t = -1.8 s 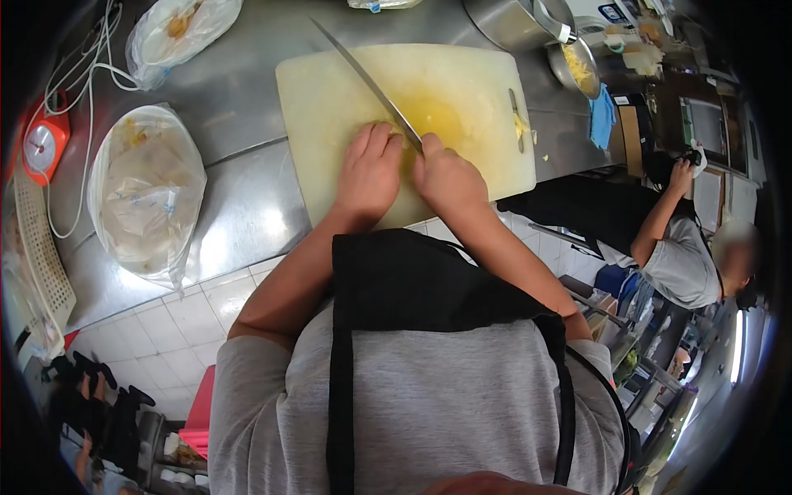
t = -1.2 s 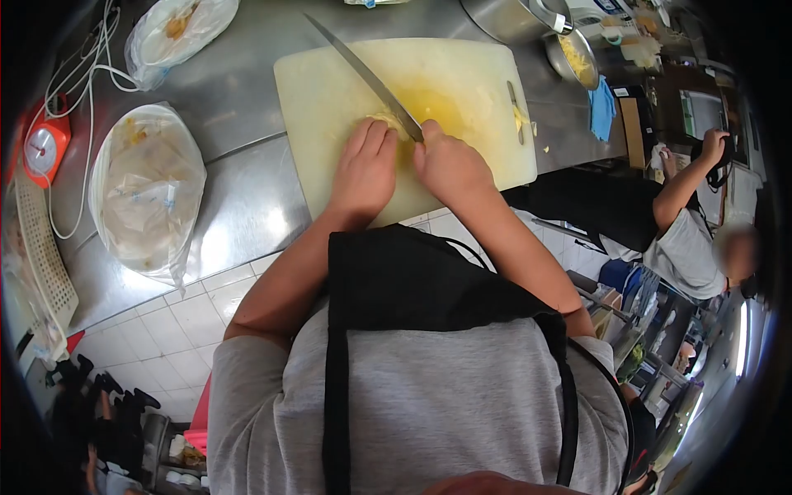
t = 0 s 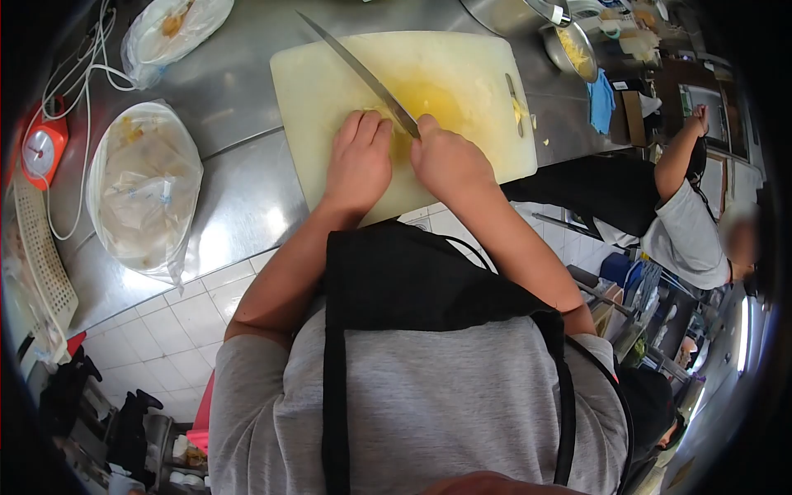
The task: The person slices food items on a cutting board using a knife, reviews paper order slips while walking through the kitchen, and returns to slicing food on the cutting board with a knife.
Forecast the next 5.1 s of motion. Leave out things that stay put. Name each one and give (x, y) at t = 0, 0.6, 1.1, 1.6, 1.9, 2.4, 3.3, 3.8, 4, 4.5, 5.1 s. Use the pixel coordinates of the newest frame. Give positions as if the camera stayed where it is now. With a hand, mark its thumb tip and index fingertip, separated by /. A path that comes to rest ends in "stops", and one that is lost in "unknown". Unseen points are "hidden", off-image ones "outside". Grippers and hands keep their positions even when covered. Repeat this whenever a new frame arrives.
long knife with orange handle: (384, 94) (382, 99) (385, 101) (379, 97) (383, 98) (382, 97) (382, 94) (395, 103) (394, 115) (406, 131) (497, 138)
bunch of ginger strips: (390, 119) (393, 114) (392, 119) (394, 113) (391, 119) (389, 116) (390, 115) (408, 104) (412, 105) (415, 115) (588, 47)
left hand: (376, 149)/(389, 123) (375, 149)/(388, 122) (374, 146)/(385, 119) (373, 147)/(384, 120) (370, 147)/(381, 119) (368, 147)/(381, 118) (364, 147)/(378, 119) (363, 128)/(374, 111) (390, 99)/(398, 86) (405, 107)/(404, 103) (602, 48)/(592, 41)
right hand: (420, 144)/(430, 145) (418, 150)/(428, 150) (421, 149)/(431, 150) (412, 146)/(423, 145) (421, 146)/(429, 146) (419, 148)/(431, 146) (423, 142)/(430, 142) (436, 148)/(442, 147) (431, 159)/(435, 153) (431, 167)/(436, 154) (512, 166)/(512, 157)

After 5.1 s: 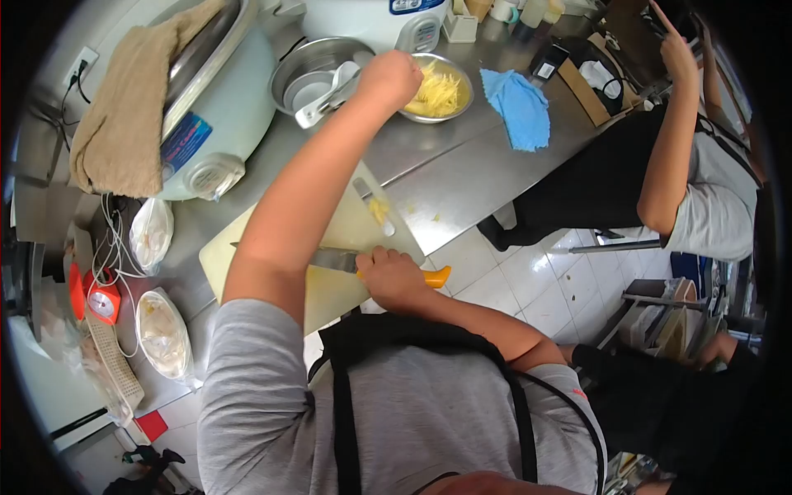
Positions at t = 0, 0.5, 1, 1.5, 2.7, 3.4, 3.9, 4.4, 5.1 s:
long knife with orange handle: (340, 260) (336, 253) (281, 268) hidden (270, 279) (277, 271) (274, 282) (339, 241) (388, 239)
bunch of ginger slices: hidden (241, 284) (246, 281) (251, 280) (248, 285) (253, 282) (247, 287) (290, 252) (277, 273)
left hand: (417, 74)/(408, 74) (276, 120)/(279, 110) (244, 277)/(240, 278) (250, 273)/(246, 270) (246, 285)/(243, 284) (250, 275)/(250, 274) (244, 283)/(242, 284) (289, 249)/(289, 245) (275, 269)/(275, 266)
right hand: (368, 276)/(369, 266) (368, 269)/(371, 259) (314, 296)/(323, 282) unknown

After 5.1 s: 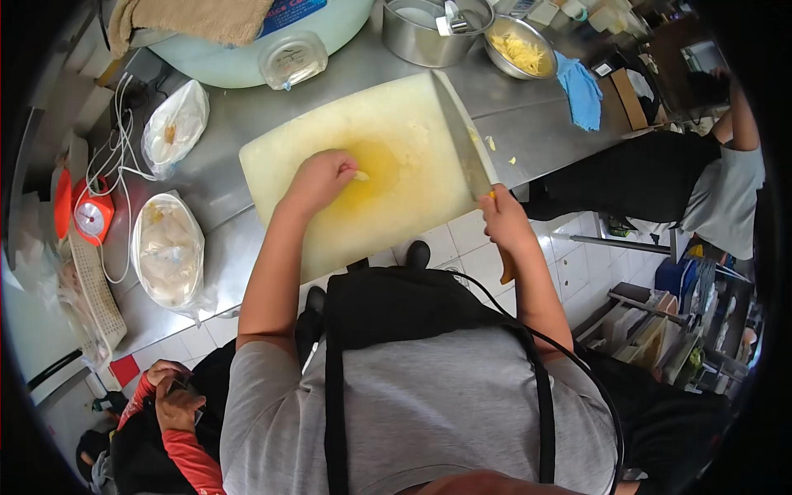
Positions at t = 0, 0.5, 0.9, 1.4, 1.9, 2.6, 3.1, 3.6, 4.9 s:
long knife with orange handle: (474, 167) (399, 179) (391, 176) (380, 167) (371, 159) stops
left hand: (351, 173)/(349, 170) (362, 182)/(368, 172) (368, 193)/(372, 175) stops
right hand: (484, 196)/(488, 197) (428, 217)/(437, 210) (418, 214)/(426, 212) (406, 206)/(416, 204) (397, 199)/(409, 199) (388, 190)/(400, 190) stops

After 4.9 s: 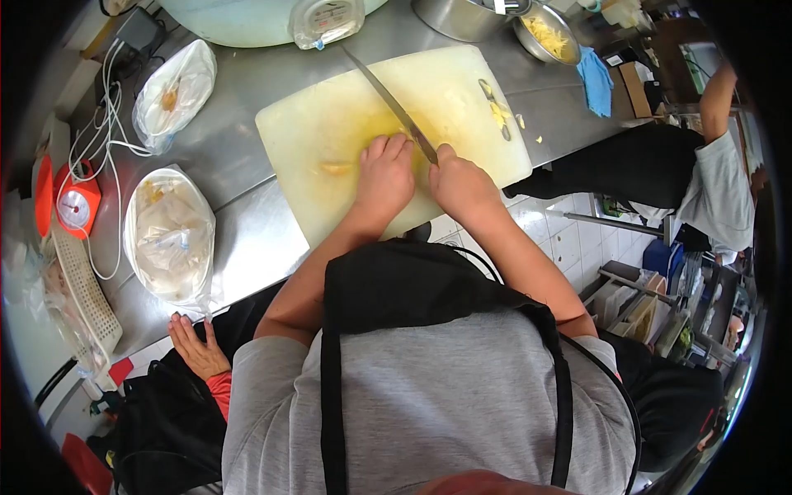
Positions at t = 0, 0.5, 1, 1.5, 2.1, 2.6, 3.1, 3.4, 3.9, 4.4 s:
long knife with orange handle: (412, 127) (411, 126) (410, 122) (410, 125) (412, 124) (408, 123) (417, 138) (431, 133) (423, 157) (423, 159)
bunch of ginger slices: (407, 137) (408, 136) (410, 139) (405, 135) (405, 133) (407, 134) (418, 128) (432, 126) (432, 143) (431, 141)
left hand: (401, 167)/(410, 144) (401, 168)/(410, 144) (399, 168)/(409, 143) (391, 151)/(400, 127) (395, 151)/(399, 129) (394, 152)/(401, 129) (401, 140)/(398, 129) (400, 133)/(398, 128) (420, 137)/(419, 133) (424, 136)/(418, 131)
right hand: (438, 167)/(446, 168) (437, 166)/(445, 168) (436, 161)/(443, 161) (437, 166)/(444, 167) (439, 162)/(445, 163) (433, 161)/(440, 161) (445, 180)/(456, 169) (458, 179)/(468, 168) (444, 190)/(454, 175) (442, 195)/(454, 182)

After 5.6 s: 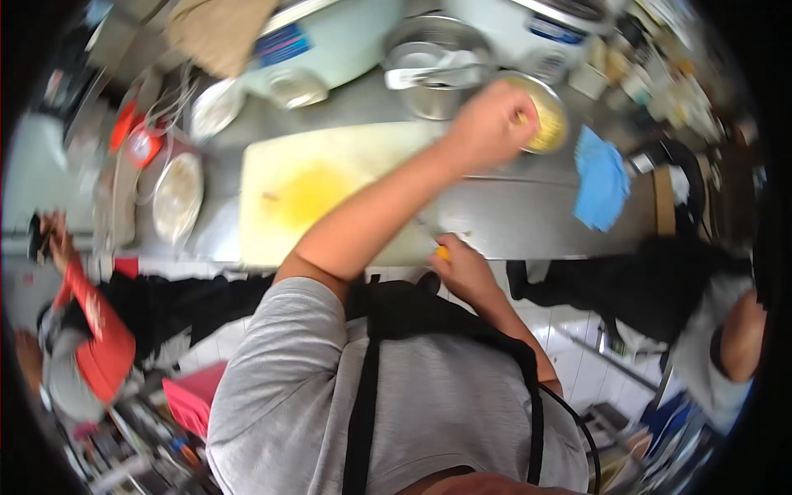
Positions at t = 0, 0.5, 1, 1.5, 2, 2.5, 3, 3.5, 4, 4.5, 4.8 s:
long knife with orange handle: (427, 230) (331, 219) (363, 236) (414, 240) (469, 247) (486, 270) (486, 290) (460, 305) (468, 332) (497, 380) (492, 367)
small ginger wedge: (271, 197) (273, 201) (289, 205) (326, 194) (417, 188) hidden hidden hidden hidden hidden hidden
bunch of ginger scraps: (421, 196) (421, 196) (421, 196) (421, 196) (421, 194) (421, 184) (430, 182) (453, 179) (461, 192) (417, 171) (422, 170)
left hand: (526, 126)/(522, 118) (263, 203)/(259, 197) (284, 211)/(279, 201) (318, 184)/(326, 187) (414, 207)/(412, 180) (422, 184)/(421, 172) (431, 185)/(433, 175) (449, 187)/(450, 181) (460, 197)/(466, 191) (421, 177)/(420, 167) (422, 177)/(422, 166)
right hand: (434, 257)/(441, 241) (346, 257)/(359, 242) (360, 271)/(375, 264) (409, 285)/(423, 274) (464, 288)/(473, 280) (481, 308)/(489, 301) (473, 332)/(483, 326) (435, 345)/(445, 340) (443, 366)/(453, 363) (473, 405)/(479, 401) (468, 390)/(475, 386)

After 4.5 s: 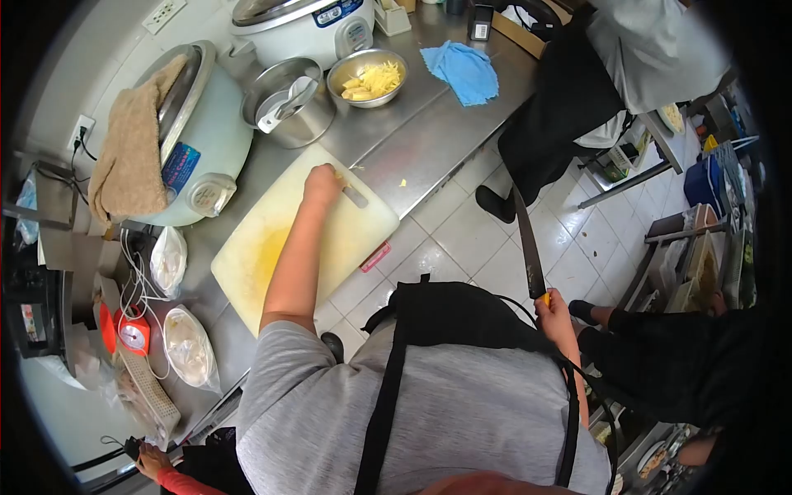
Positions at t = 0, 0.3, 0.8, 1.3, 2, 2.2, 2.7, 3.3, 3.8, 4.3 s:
long knife with orange handle: (533, 266) (523, 265) (510, 306) (511, 332) (546, 307) (556, 300) (543, 320) (541, 319) (591, 310) (636, 275)
bunch of ginger scraps: (334, 181) (337, 177) (359, 156) (391, 166) (421, 179) (429, 176) (449, 172) (499, 208) (607, 246) (651, 198)
left hand: (339, 181)/(334, 176) (340, 180)/(334, 174) (359, 163)/(355, 161) (392, 174)/(389, 171) (425, 185)/(419, 179) (433, 183)/(426, 177) (448, 176)/(444, 169) (503, 211)/(500, 207) (620, 243)/(617, 242) (658, 197)/(656, 196)
right hand: (536, 302)/(539, 296) (523, 298)/(526, 292) (504, 326)/(507, 326) (504, 351)/(508, 352) (546, 324)/(547, 324) (557, 320)/(558, 320) (530, 345)/(530, 350) (530, 349)/(530, 352) (584, 335)/(583, 338) (633, 290)/(631, 294)

